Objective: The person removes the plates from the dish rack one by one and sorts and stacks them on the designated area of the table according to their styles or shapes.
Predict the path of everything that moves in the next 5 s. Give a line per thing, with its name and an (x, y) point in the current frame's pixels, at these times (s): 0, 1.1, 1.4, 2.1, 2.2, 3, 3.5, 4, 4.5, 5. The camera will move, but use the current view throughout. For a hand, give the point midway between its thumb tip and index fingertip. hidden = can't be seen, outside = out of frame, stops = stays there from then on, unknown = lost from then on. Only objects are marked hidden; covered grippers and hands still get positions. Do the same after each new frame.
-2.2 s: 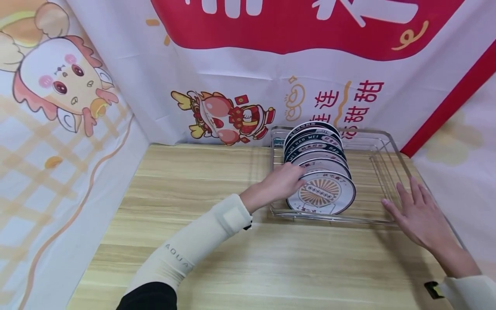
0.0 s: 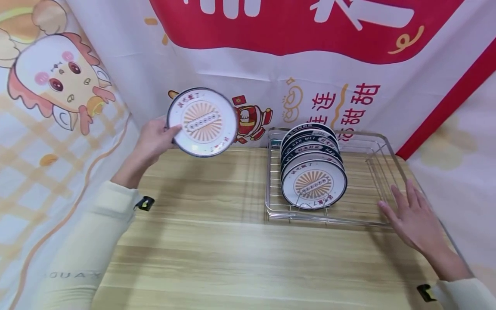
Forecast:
white plate with orange sunburst: (202, 122) (171, 160) (170, 161) (171, 164) (171, 164) stops
left hand: (178, 127) (152, 170) (152, 172) (154, 179) (152, 179) (179, 142) (254, 151) (292, 168) (298, 168) (296, 170)

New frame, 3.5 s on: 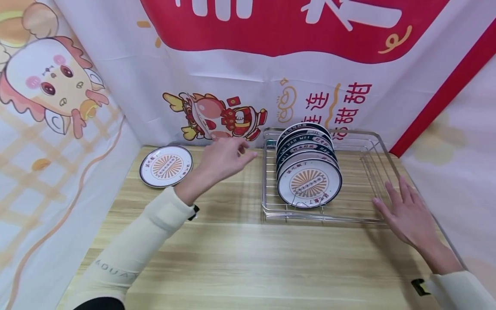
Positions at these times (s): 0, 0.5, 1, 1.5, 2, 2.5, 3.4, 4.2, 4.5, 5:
white plate with orange sunburst: (309, 183) (309, 183) (310, 183) (310, 183) (310, 185) (310, 184) (303, 163) (243, 132) (204, 129) (163, 148)
left hand: (249, 151) (287, 167) (294, 167) (291, 170) (294, 174) (294, 176) (280, 159) (219, 135) (181, 136) (143, 156)

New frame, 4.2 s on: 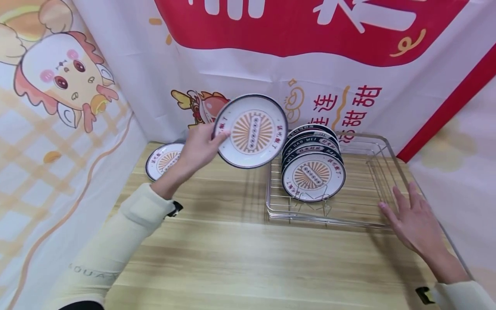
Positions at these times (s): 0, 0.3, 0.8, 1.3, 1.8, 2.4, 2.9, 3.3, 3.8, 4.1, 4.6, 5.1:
white plate with orange sunburst: (250, 132) (211, 127) (169, 145) (159, 157) (165, 161) (172, 162) stops
left hand: (226, 133) (188, 134) (150, 152) (140, 163) (150, 170) (157, 178) (153, 179) (148, 173) (167, 153) (205, 142) (263, 146) (291, 157)

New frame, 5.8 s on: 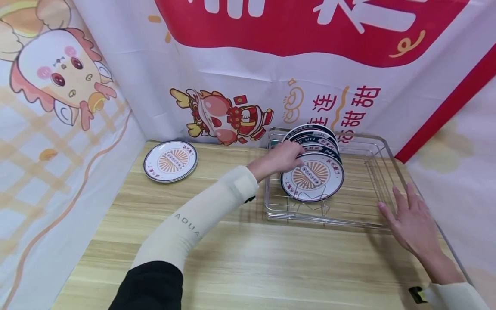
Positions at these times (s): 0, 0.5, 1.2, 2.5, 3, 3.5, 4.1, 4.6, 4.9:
white plate with orange sunburst: (312, 177) (313, 180) (316, 171) (241, 132) (183, 135) (156, 151) (154, 159) (159, 161) (163, 161)
left hand: (298, 164) (299, 172) (299, 166) (223, 132) (164, 142) (138, 155) (137, 166) (140, 169) (144, 173)

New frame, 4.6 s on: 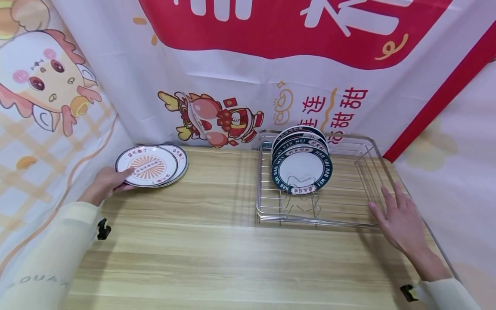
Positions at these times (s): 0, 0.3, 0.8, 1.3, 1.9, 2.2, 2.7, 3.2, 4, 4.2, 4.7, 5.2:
white plate with orange sunburst: (146, 166) (151, 167) (159, 165) stops
left hand: (128, 175) (133, 179) (141, 178) (138, 175) (134, 158) (158, 144) (220, 138) (264, 144) (289, 157) (290, 157) (290, 157) (290, 148)

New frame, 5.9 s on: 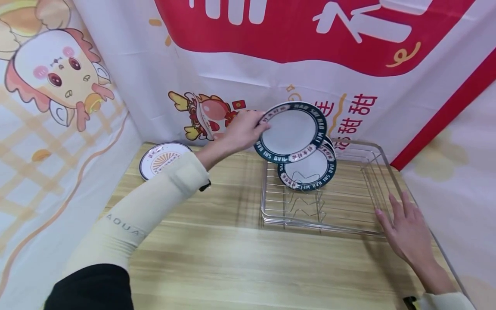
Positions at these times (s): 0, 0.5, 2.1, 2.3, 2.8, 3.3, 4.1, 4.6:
white plate with teal lettered rim: (290, 133) (244, 118) hidden (231, 170) (235, 171) stops
left hand: (267, 127) (222, 115) unknown

